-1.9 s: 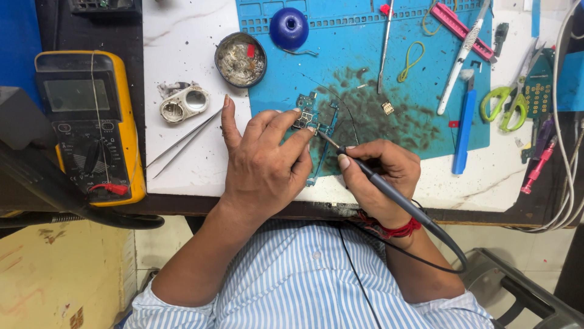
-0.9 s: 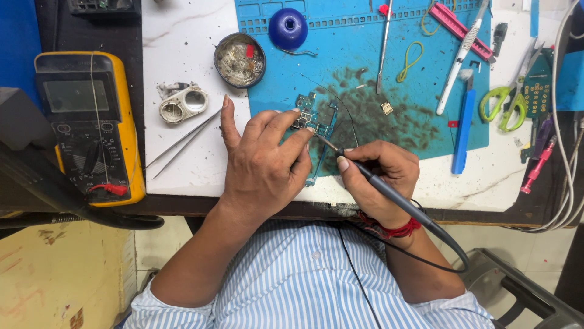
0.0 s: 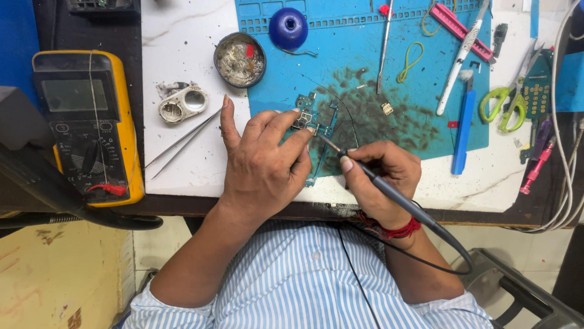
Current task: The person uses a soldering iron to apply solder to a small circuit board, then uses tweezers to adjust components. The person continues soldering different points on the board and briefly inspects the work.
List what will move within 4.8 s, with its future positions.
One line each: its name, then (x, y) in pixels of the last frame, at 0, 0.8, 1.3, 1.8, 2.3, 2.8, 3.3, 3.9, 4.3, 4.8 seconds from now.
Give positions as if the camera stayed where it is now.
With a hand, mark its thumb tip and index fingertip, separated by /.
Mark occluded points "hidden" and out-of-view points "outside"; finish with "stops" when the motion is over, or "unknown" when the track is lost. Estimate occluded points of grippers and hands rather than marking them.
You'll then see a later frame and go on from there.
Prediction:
grey soldering iron: (388, 188) (386, 188) (390, 188) (392, 175) (372, 188) (390, 203) (387, 218) (388, 198) (381, 192) (378, 190)
left hand: (306, 148)/(306, 133) (306, 148)/(306, 132) (305, 147)/(307, 131) (306, 147)/(308, 132) (305, 148)/(306, 132) (305, 147)/(307, 132) (317, 158)/(305, 125) (297, 161)/(314, 115) (309, 159)/(304, 148) (310, 157)/(305, 146)
right hand: (347, 159)/(352, 155) (346, 159)/(351, 154) (350, 157)/(355, 153) (364, 138)/(370, 133) (353, 155)/(356, 144) (363, 165)/(369, 158) (362, 189)/(369, 180) (351, 168)/(359, 160) (340, 163)/(348, 155) (340, 161)/(347, 153)

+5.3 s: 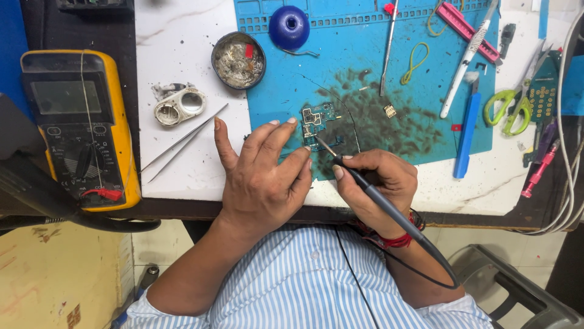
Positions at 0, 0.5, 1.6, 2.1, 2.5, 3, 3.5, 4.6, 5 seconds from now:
grey soldering iron: (379, 198) (378, 200) (378, 208) (429, 222) (421, 274) hidden hidden outside outside
small blue-green circuit board: (318, 128) (318, 128) (318, 128) (318, 128) (307, 132) (313, 141) stops
white two-well plastic holder: (179, 106) (179, 106) (179, 106) (179, 106) (179, 106) (179, 106) (179, 106) (179, 106) (175, 124)
left hand: (309, 163)/(304, 153) (310, 164)/(305, 154) (308, 164)/(304, 154) (309, 167)/(305, 146) (329, 173)/(328, 143) (271, 286)/(242, 225) (263, 254)/(218, 251) (218, 160)/(203, 136) (182, 157)/(180, 141)
right hand: (340, 167)/(346, 159) (339, 169)/(345, 161) (338, 170)/(343, 162) (391, 165)/(402, 162) (357, 150)/(380, 144) unknown

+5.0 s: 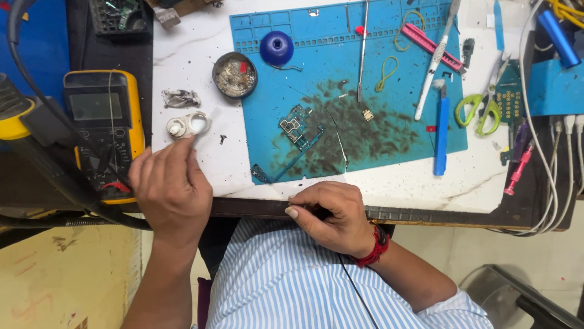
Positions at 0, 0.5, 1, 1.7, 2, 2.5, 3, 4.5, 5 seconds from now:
metal tweezers: (199, 136) (370, 177) (376, 159) (346, 164) stops
left hand: (191, 153)/(191, 138) (309, 185)/(303, 151) (308, 153)/(294, 108) stops
right hand: (292, 212)/(295, 202) (365, 171)/(355, 164) (350, 153)/(358, 136) (326, 157)/(328, 145) stops

